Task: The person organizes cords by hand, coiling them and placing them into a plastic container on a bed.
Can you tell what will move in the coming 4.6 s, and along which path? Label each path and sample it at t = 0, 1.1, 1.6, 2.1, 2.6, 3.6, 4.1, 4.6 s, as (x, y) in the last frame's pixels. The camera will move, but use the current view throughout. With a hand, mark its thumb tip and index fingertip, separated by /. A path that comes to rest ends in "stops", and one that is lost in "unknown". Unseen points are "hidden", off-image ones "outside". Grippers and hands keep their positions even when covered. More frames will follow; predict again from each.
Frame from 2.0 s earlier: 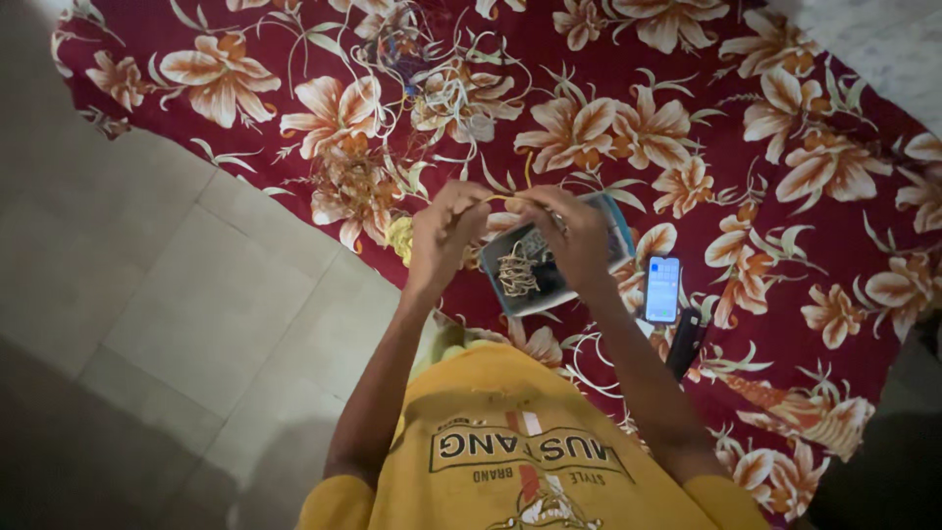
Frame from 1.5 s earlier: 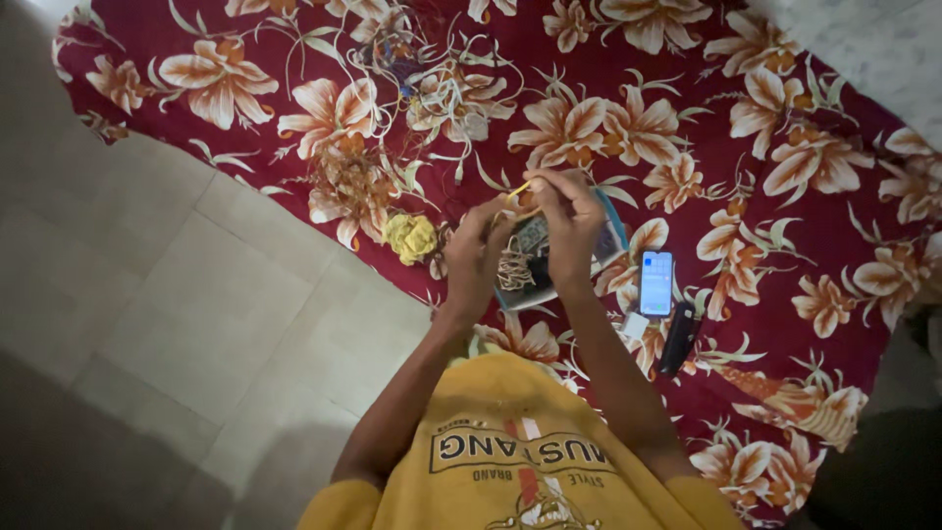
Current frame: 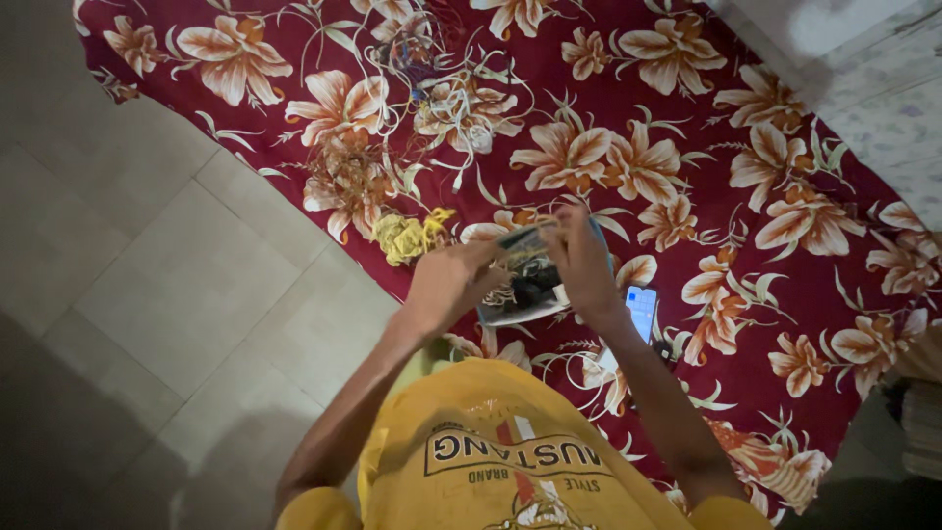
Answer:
yellow cord: (508, 243) (537, 292) (590, 226) (569, 241) (546, 259) (547, 255) (563, 251) (593, 264)
left hand: (502, 272)/(504, 254) (522, 276)/(518, 263) (532, 314)/(540, 292) (515, 313)/(530, 310) (516, 290)/(534, 273) (516, 313)/(528, 292) (513, 322)/(534, 307) (540, 318)/(542, 310)
right hand: (545, 233)/(551, 222) (552, 294)/(551, 274) (592, 228)/(593, 228) (581, 239)/(581, 239) (557, 262)/(558, 256) (564, 264)/(565, 264) (573, 265)/(575, 261) (584, 270)/(585, 271)

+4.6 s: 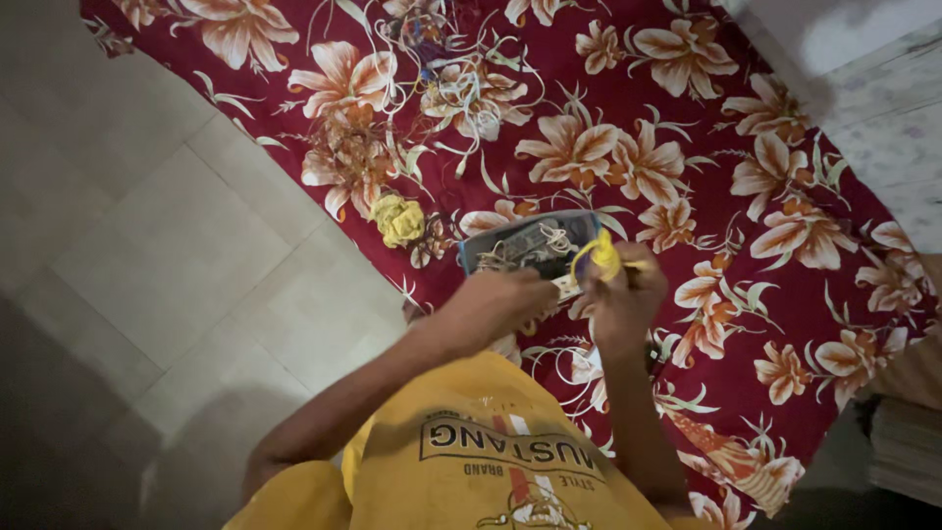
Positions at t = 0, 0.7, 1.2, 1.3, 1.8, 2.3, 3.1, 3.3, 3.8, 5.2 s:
yellow cord: (602, 256) (596, 247) (526, 301) (568, 271) (570, 266) (554, 279) (551, 319) (544, 319) (526, 318) (526, 318)
thick white cord: (471, 97) (471, 97) (471, 97) (471, 97) (471, 97) (471, 97) hidden hidden hidden (421, 85)
left hand: (541, 306)/(544, 298) (541, 288)/(527, 288) (513, 268)/(513, 267) (521, 295)/(527, 289) (541, 283)/(546, 275) (542, 307)/(542, 291) (556, 323)/(551, 324) (539, 325)/(538, 310) (506, 307)/(513, 293) (455, 206)/(452, 177)
right hand: (590, 262)/(591, 263) (591, 257)/(594, 254) (538, 324)/(540, 317) (565, 283)/(568, 281) (565, 279)/(564, 273) (555, 293)/(563, 287) (613, 349)/(613, 341) (612, 351)/(610, 346) (551, 299)/(547, 293) (493, 201)/(476, 198)

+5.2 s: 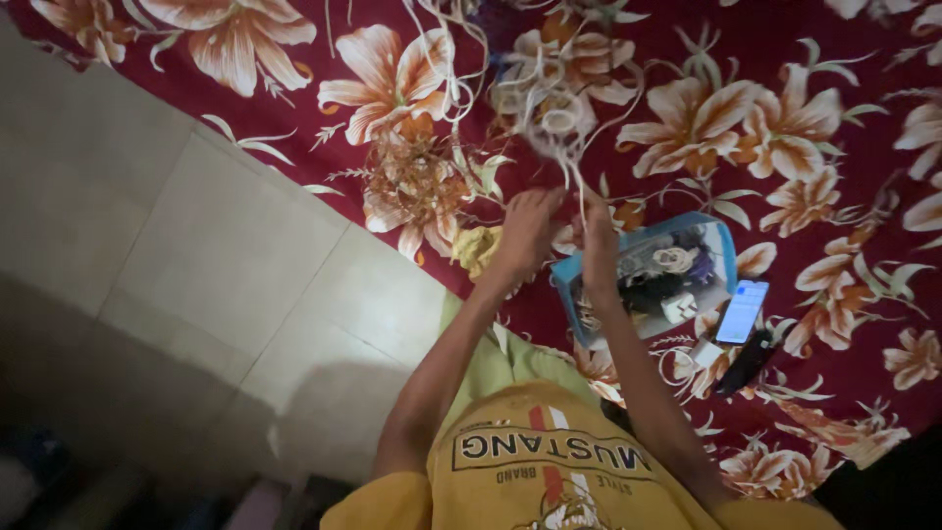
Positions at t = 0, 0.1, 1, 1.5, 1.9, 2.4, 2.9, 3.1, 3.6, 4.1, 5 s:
thick white cord: (552, 121) (542, 155) (877, 372) (852, 405) (908, 379) (810, 430) (830, 367) (720, 423) (719, 434) (724, 418) (734, 358)
left hand: (559, 219)/(557, 186) (558, 207)/(562, 189) (778, 347)/(821, 303) (797, 365)/(836, 353) (717, 340)/(718, 333) (760, 379)/(807, 378) (684, 370)/(722, 348) (711, 359)/(730, 359) (705, 379)/(728, 377) (719, 373)/(729, 364) (686, 383)/(686, 373)
right hand: (605, 210)/(579, 198) (626, 226)/(602, 214) (811, 371)/(795, 340) (808, 352)/(784, 309) (878, 380)/(858, 324) (780, 350)/(761, 330) (802, 328)/(792, 320) (703, 368)/(692, 362) (726, 382)/(723, 367) (713, 371)/(704, 358) (729, 332)/(726, 339)

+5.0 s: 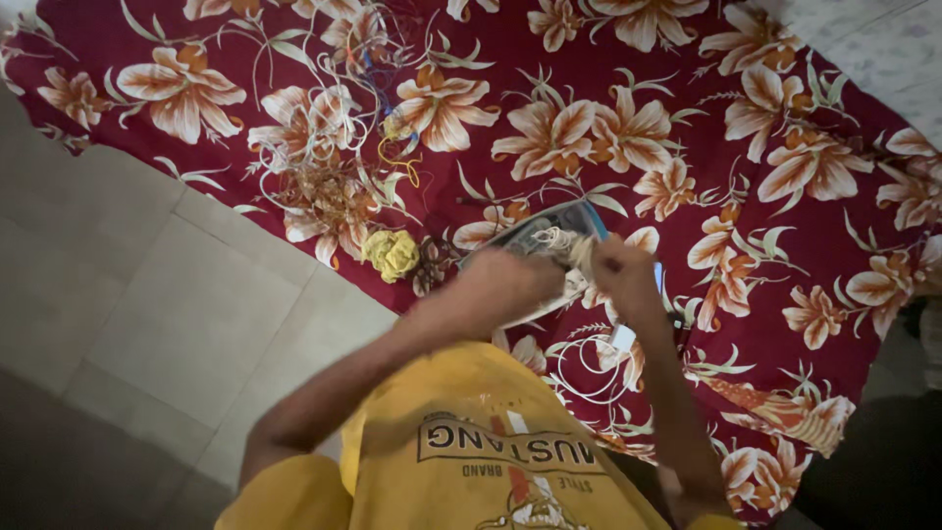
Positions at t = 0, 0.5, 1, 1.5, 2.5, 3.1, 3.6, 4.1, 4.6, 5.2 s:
thick white cord: (583, 258) (598, 227) (603, 256) (595, 259) (586, 266) (594, 278) (579, 215) stops
black cord: hidden hidden hidden hidden hidden hidden (437, 224) (437, 224) (455, 233) (500, 205)
left hand: (545, 289)/(547, 283) (548, 294)/(564, 262) (553, 253)/(553, 241) (551, 253)/(563, 232) (566, 276)/(566, 248) (574, 265)/(585, 255) (527, 207)/(530, 195) (503, 284)/(496, 281) (503, 266)/(504, 256) (468, 199)/(469, 185)
right hand: (601, 257)/(603, 266) (612, 236)/(603, 237) (612, 249)/(594, 245) (604, 259)/(577, 250) (582, 277)/(555, 270) (593, 312)/(580, 301) (604, 324)/(591, 317) (542, 280)/(538, 265) (549, 273)/(542, 278) (551, 230)/(555, 220)

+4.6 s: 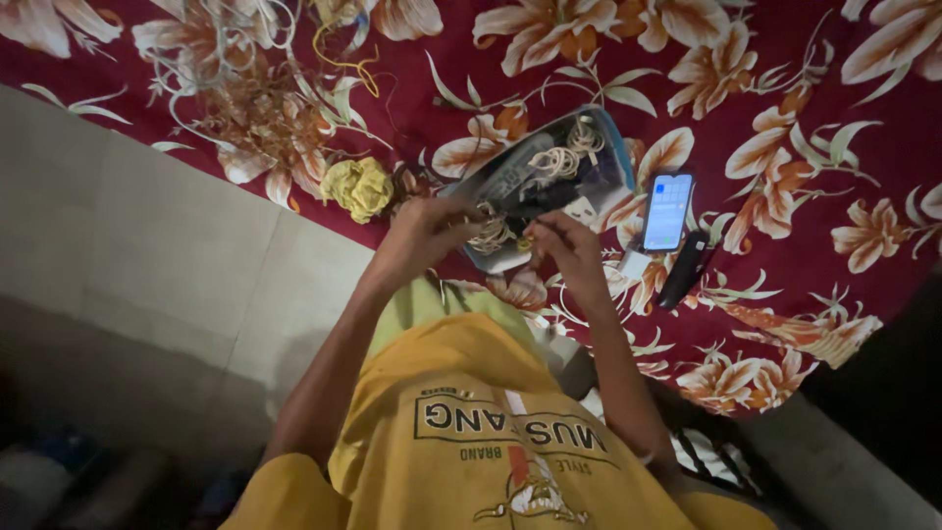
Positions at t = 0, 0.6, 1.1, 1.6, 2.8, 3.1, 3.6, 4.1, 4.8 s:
black cord: (419, 184) (467, 166) (516, 130) (537, 68) (504, 94) (537, 115) (513, 114) (477, 102) (559, 164)
left hand: (477, 232)/(480, 217) (407, 196)/(406, 176) (412, 170)/(403, 160) (392, 118)/(333, 134) (409, 92)/(403, 32) (453, 120)/(454, 94) (403, 115)/(424, 109) (422, 151)/(441, 130) (514, 217)/(526, 195)
right hand: (537, 227)/(529, 230) (535, 199)/(541, 184) (581, 122)/(600, 140) (638, 15)/(640, 15) (566, 130)/(565, 116) (563, 159)/(572, 122) (601, 137)/(593, 134) (521, 148)/(510, 135) (631, 133)/(564, 99)

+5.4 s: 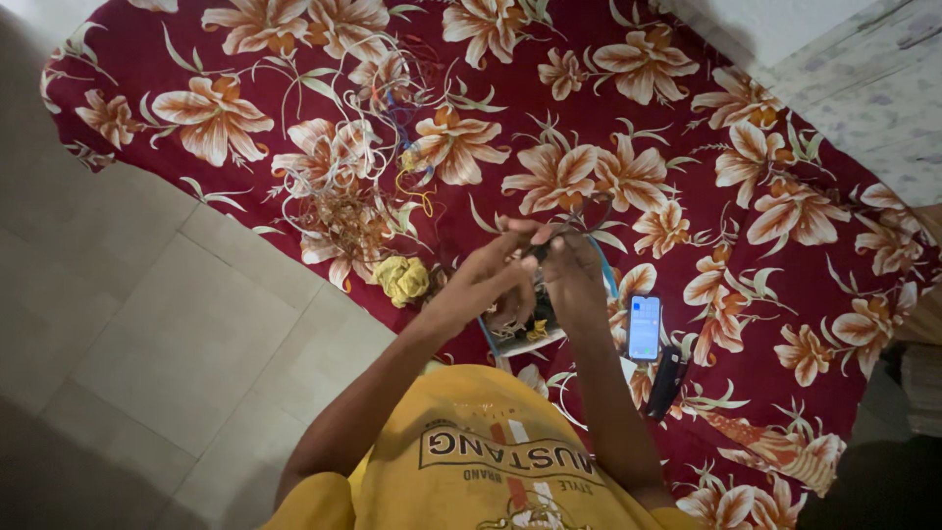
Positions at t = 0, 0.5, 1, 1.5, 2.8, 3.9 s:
black cord: (548, 246) (547, 275) (572, 277) (556, 291) (594, 270) (543, 317)
left hand: (526, 261)/(545, 250) (500, 240)/(512, 234) (506, 271)/(502, 267) (531, 317)/(519, 310) (525, 312)/(543, 295) (546, 293)/(544, 284)
right hand: (558, 245)/(537, 244) (547, 283)/(537, 274) (579, 269)/(567, 262) (558, 293)/(551, 294) (595, 284)/(585, 276) (547, 327)/(536, 313)

